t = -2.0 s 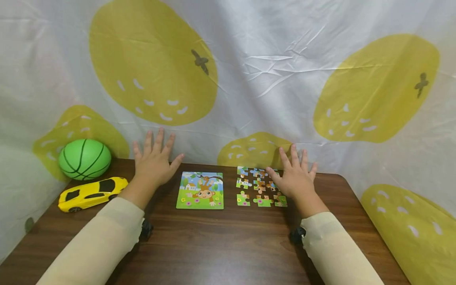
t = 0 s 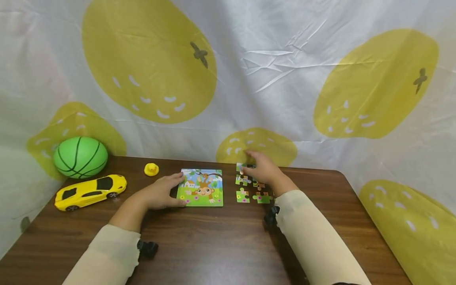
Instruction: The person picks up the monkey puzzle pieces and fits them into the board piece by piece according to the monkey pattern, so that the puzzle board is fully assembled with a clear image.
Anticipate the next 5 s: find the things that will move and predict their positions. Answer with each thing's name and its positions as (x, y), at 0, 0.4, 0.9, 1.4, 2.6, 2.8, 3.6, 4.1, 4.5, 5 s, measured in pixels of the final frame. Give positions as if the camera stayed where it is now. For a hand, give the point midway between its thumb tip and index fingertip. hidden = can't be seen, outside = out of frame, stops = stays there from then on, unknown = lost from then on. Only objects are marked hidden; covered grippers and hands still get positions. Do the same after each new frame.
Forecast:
corner puzzle piece with sky and leaves: (240, 167) (241, 168) (242, 168) (241, 168) (236, 165) (230, 164) (199, 172) (197, 174) (193, 174) (193, 174)
right hand: (244, 158) (244, 163) (245, 166) (244, 165) (240, 164) (235, 164) (206, 171) (203, 173) (201, 174) (199, 174)

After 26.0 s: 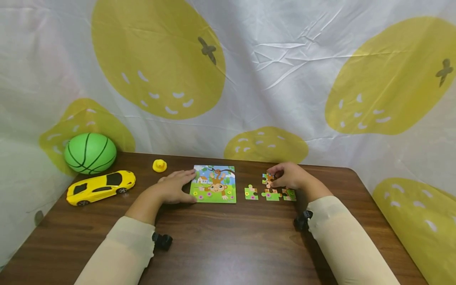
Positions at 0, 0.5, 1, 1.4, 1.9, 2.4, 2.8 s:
puzzle piece with monkey face: (269, 180) (269, 180) (268, 180) (267, 180) (260, 176) (239, 176) (224, 178)
right hand: (269, 177) (269, 177) (268, 177) (268, 177) (261, 173) (242, 173) (228, 172)

